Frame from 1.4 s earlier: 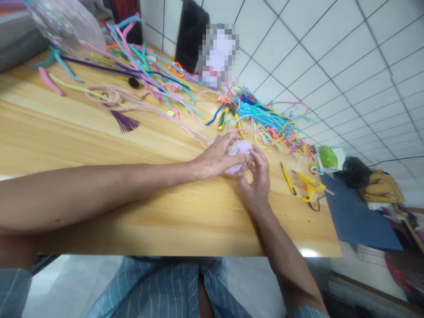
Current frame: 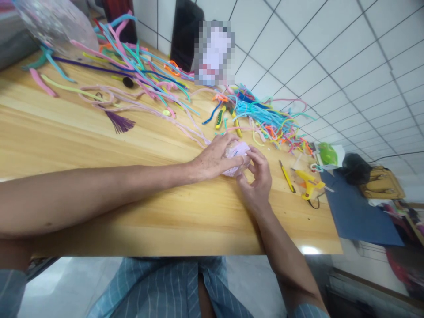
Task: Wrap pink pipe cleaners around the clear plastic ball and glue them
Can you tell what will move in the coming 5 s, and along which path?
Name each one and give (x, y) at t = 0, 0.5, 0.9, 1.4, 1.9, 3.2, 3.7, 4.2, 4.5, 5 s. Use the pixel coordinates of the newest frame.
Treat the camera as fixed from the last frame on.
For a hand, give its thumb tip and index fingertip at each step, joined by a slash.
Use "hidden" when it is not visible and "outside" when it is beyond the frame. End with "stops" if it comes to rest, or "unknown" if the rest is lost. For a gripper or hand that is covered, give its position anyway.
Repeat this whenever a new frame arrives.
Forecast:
left hand: (243, 160)/(241, 144) (240, 161)/(241, 144) (238, 164)/(242, 142) (239, 169)/(245, 150) (239, 173)/(247, 151) (244, 166)/(247, 147) (242, 167)/(246, 152) (239, 173)/(248, 152) stops
right hand: (236, 171)/(245, 153) (236, 172)/(244, 154) (233, 173)/(244, 156) (244, 166)/(246, 163) (242, 168)/(247, 164) (249, 161)/(252, 153) (245, 164)/(250, 155) (243, 166)/(249, 157) stops

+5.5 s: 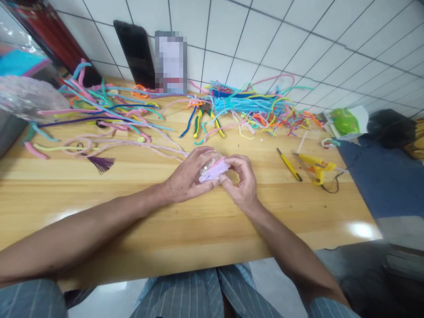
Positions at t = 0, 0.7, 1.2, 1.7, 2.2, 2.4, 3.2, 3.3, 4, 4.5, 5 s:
yellow hot glue gun: (319, 166) (319, 166) (319, 166) (319, 166) (319, 166) (319, 166) (319, 166) (319, 166) (323, 156) (323, 152) (313, 161)
left hand: (215, 182)/(223, 158) (212, 174)/(221, 151) (214, 163)/(226, 150) (221, 182)/(222, 155) (216, 180)/(218, 152) (215, 179)/(217, 155) (210, 176)/(217, 152) (211, 177)/(218, 154) (213, 176)/(216, 152) stops
right hand: (220, 176)/(224, 163) (227, 168)/(230, 159) (232, 163)/(234, 156) (226, 170)/(231, 161) (221, 173)/(226, 163) (220, 174)/(225, 163) (290, 159)/(290, 155) (358, 171)/(359, 170) (304, 160)/(303, 159) (310, 157)/(313, 166) unknown

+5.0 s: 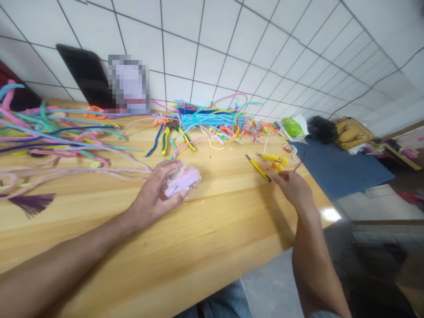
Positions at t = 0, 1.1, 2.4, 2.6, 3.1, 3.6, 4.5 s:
yellow utility knife: (258, 168) (203, 193) (200, 199) (202, 203) (202, 206) stops

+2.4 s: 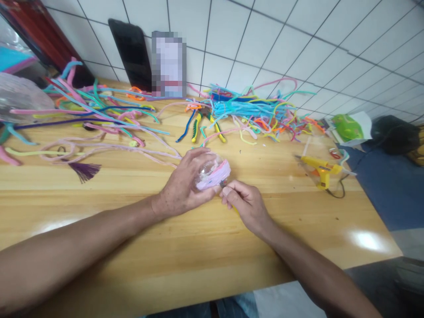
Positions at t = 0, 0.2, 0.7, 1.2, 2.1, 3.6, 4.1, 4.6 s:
yellow hot glue gun: (323, 169) (323, 169) (323, 169) (323, 169) (323, 169) (321, 166) (320, 148) (283, 175)
yellow utility knife: (231, 198) (234, 203) (233, 206) (232, 208) (232, 210) (253, 178) stops
right hand: (222, 189)/(225, 202) (223, 187)/(227, 201) (223, 187)/(230, 201) (223, 186)/(227, 201) (224, 187)/(227, 202) (308, 174)/(318, 176) (299, 157)/(297, 156) (263, 178)/(269, 178)

